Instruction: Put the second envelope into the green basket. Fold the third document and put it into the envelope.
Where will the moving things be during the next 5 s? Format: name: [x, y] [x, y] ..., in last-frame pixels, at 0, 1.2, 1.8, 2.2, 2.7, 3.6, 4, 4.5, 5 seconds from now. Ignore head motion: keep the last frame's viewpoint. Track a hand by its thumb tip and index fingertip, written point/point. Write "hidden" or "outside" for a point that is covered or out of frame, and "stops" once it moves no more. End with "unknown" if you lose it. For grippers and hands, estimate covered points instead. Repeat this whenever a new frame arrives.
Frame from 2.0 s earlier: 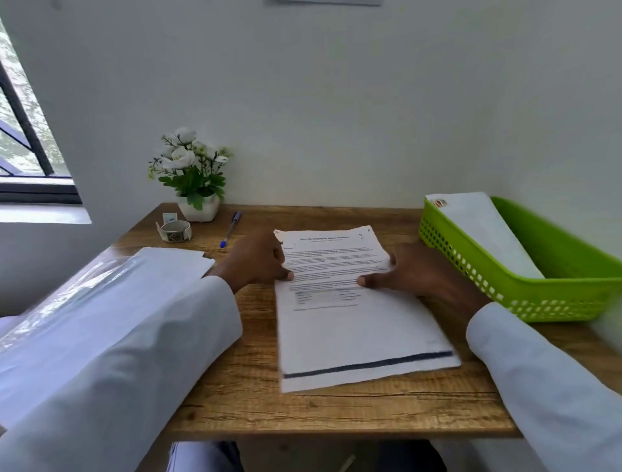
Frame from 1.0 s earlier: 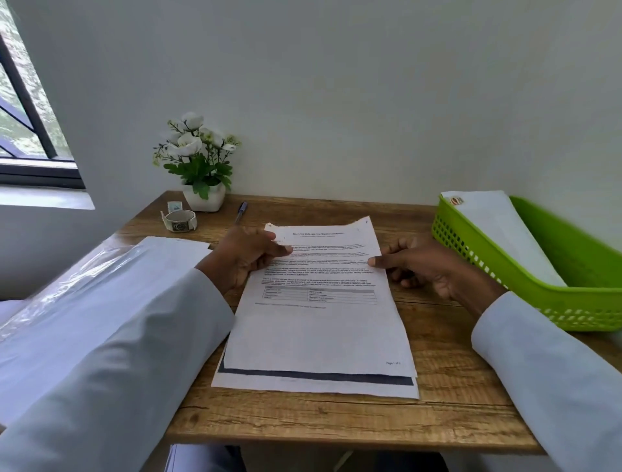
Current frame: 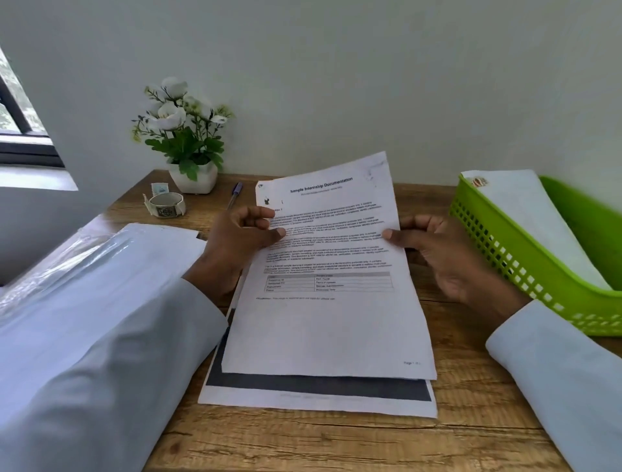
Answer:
white printed document: [328, 277] [341, 253] [337, 232] [341, 237] [341, 248] [349, 247] [339, 273] [402, 281] [402, 281]
left hand: [285, 230]/[274, 213] [261, 200]/[274, 198] [289, 221]/[286, 199] [296, 218]/[293, 208] [324, 227]/[325, 219] [301, 224]/[293, 223] [282, 256]/[282, 246] [261, 227]/[257, 230] [119, 272]/[100, 263]
right hand: [384, 234]/[384, 227] [392, 221]/[392, 212] [398, 203]/[383, 197] [382, 223]/[384, 211] [373, 212]/[373, 211] [393, 227]/[392, 216] [394, 261]/[393, 250] [286, 235]/[290, 227] [162, 251]/[171, 239]

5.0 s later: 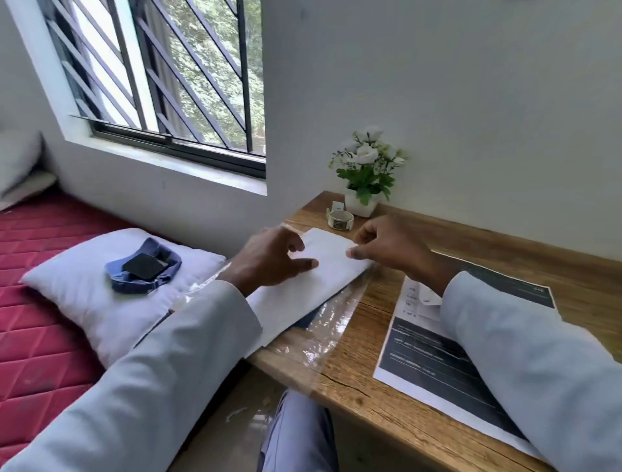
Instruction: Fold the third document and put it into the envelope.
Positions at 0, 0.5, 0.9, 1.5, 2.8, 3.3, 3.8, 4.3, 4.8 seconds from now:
plain white envelope: [296, 287] [300, 283] [357, 249] [477, 262] [459, 285] [456, 286] [463, 290] [478, 285] [496, 292]
left hand: [318, 260]/[303, 250] [339, 283]/[314, 242] [385, 286]/[362, 192] [488, 312]/[529, 225] [532, 341]/[525, 236] [533, 348]/[524, 236] [543, 357]/[535, 239] [549, 351]/[543, 237] [552, 352]/[550, 240]
right hand: [346, 254]/[352, 246] [349, 253]/[354, 246] [398, 221]/[391, 218] [555, 278]/[567, 265] [539, 288]/[558, 275] [542, 290]/[554, 274] [538, 284]/[560, 262] [558, 283]/[567, 260] [582, 268]/[605, 243]

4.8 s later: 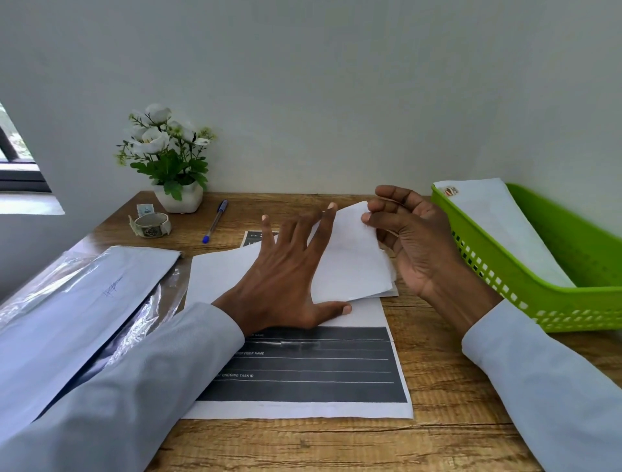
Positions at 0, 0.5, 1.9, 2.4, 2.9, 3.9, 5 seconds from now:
white printed document: [392, 285] [392, 285] [392, 285] [392, 285] [392, 285] [307, 293] [362, 254]
plain white envelope: [290, 268] [274, 267] [272, 260] [293, 242] [262, 234] [230, 229] [221, 221]
left hand: [353, 303]/[332, 199] [363, 305]/[333, 196] [355, 285]/[324, 191] [341, 282]/[311, 180] [299, 281]/[293, 203] [259, 274]/[262, 199] [257, 263]/[249, 182]
right hand: [362, 218]/[373, 190] [345, 227]/[352, 198] [334, 231]/[346, 212] [368, 205]/[353, 196] [364, 222]/[359, 224] [309, 295]/[315, 258] [374, 235]/[374, 223]

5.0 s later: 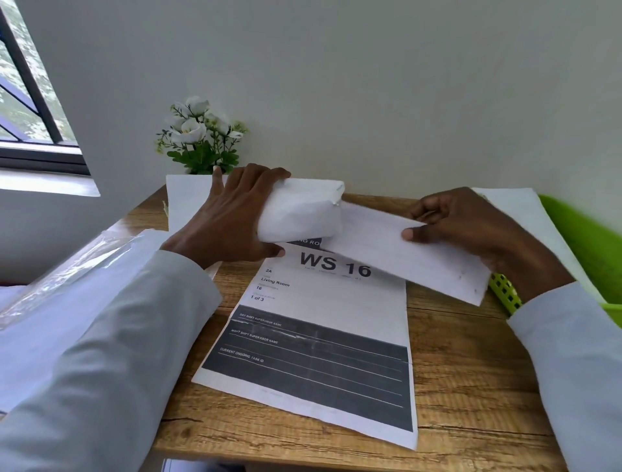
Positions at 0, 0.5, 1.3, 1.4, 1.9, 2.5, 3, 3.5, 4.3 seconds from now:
white printed document: [400, 250] [411, 238] [401, 278] [397, 270] [389, 256] hidden hidden hidden hidden
plain white envelope: [253, 212] [249, 209] [283, 227] [281, 224] [290, 226] [293, 228] [281, 205] [307, 269] [386, 332]
left hand: [284, 255]/[282, 176] [281, 254]/[278, 171] [311, 272]/[330, 199] [310, 268]/[326, 195] [323, 266]/[333, 193] [334, 267]/[343, 190] [360, 238]/[326, 148] [361, 187]/[350, 197] [345, 215]/[342, 217]
right hand: [402, 236]/[402, 224] [409, 222]/[409, 210] [369, 239]/[364, 238] [370, 240]/[365, 234] [379, 241]/[377, 229] [366, 239]/[351, 230] [374, 205]/[366, 208] [413, 174]/[407, 164] [379, 209]/[390, 183]

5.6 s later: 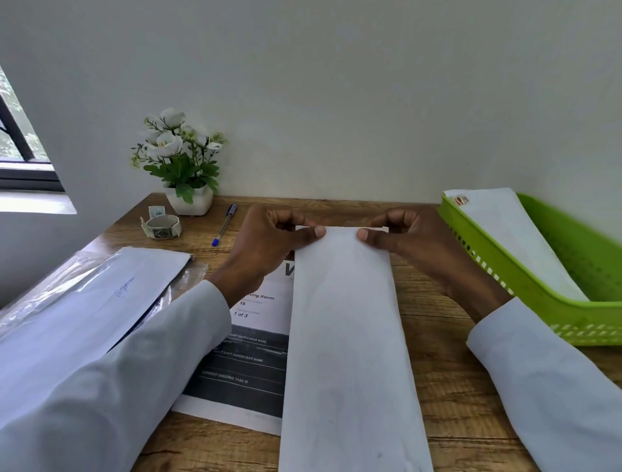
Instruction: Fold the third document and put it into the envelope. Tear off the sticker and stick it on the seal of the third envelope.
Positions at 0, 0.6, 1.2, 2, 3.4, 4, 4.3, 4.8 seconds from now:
plain white envelope: [350, 350] [346, 355] [281, 348] [341, 277] [292, 309] stops
left hand: [323, 229]/[319, 230] [338, 230]/[324, 235] [320, 209]/[309, 221] [319, 268]/[326, 267] [125, 225]/[130, 217] [145, 232]/[152, 216] [145, 237]/[165, 224] [152, 226]/[165, 213]
right hand: [359, 232]/[363, 226] [350, 237]/[355, 238] [359, 242]/[359, 246] [412, 188]/[415, 189] [181, 222]/[180, 216] [189, 229]/[167, 229] [191, 225]/[167, 221] [163, 233]/[167, 226]

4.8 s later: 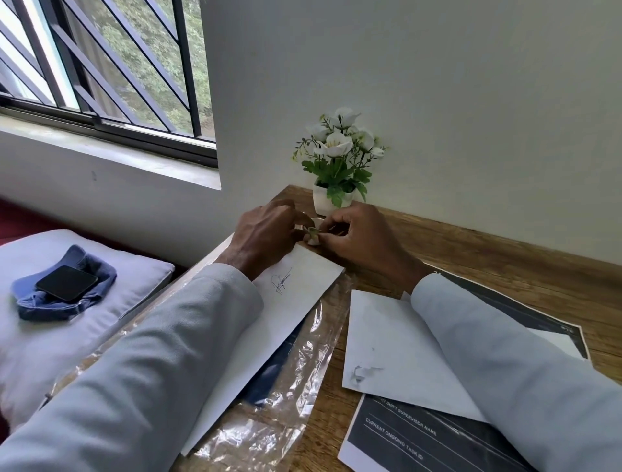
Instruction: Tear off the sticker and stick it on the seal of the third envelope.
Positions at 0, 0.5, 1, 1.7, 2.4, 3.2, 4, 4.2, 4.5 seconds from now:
plain white envelope: [428, 355] [428, 355] [428, 355] [428, 355] [440, 353] [440, 353] [443, 353] [450, 351] [461, 335]
small yellow-green sticker: [311, 237] [317, 242] [345, 220] [549, 311] [557, 340] [546, 338] [549, 339] [557, 335] [574, 312]
left hand: [304, 224]/[317, 214] [304, 226]/[320, 217] [303, 232]/[321, 214] [484, 321]/[479, 311] [526, 335]/[521, 330] [540, 336]/[530, 335] [546, 335]/[533, 335] [560, 333]/[545, 330] [572, 314]/[536, 315]
right hand: [315, 235]/[318, 227] [321, 241]/[320, 242] [354, 224]/[354, 218] [569, 320]/[560, 305] [577, 352]/[586, 344] [571, 349]/[576, 341] [563, 342]/[586, 334] [571, 335]/[579, 334] [597, 332]/[590, 315]

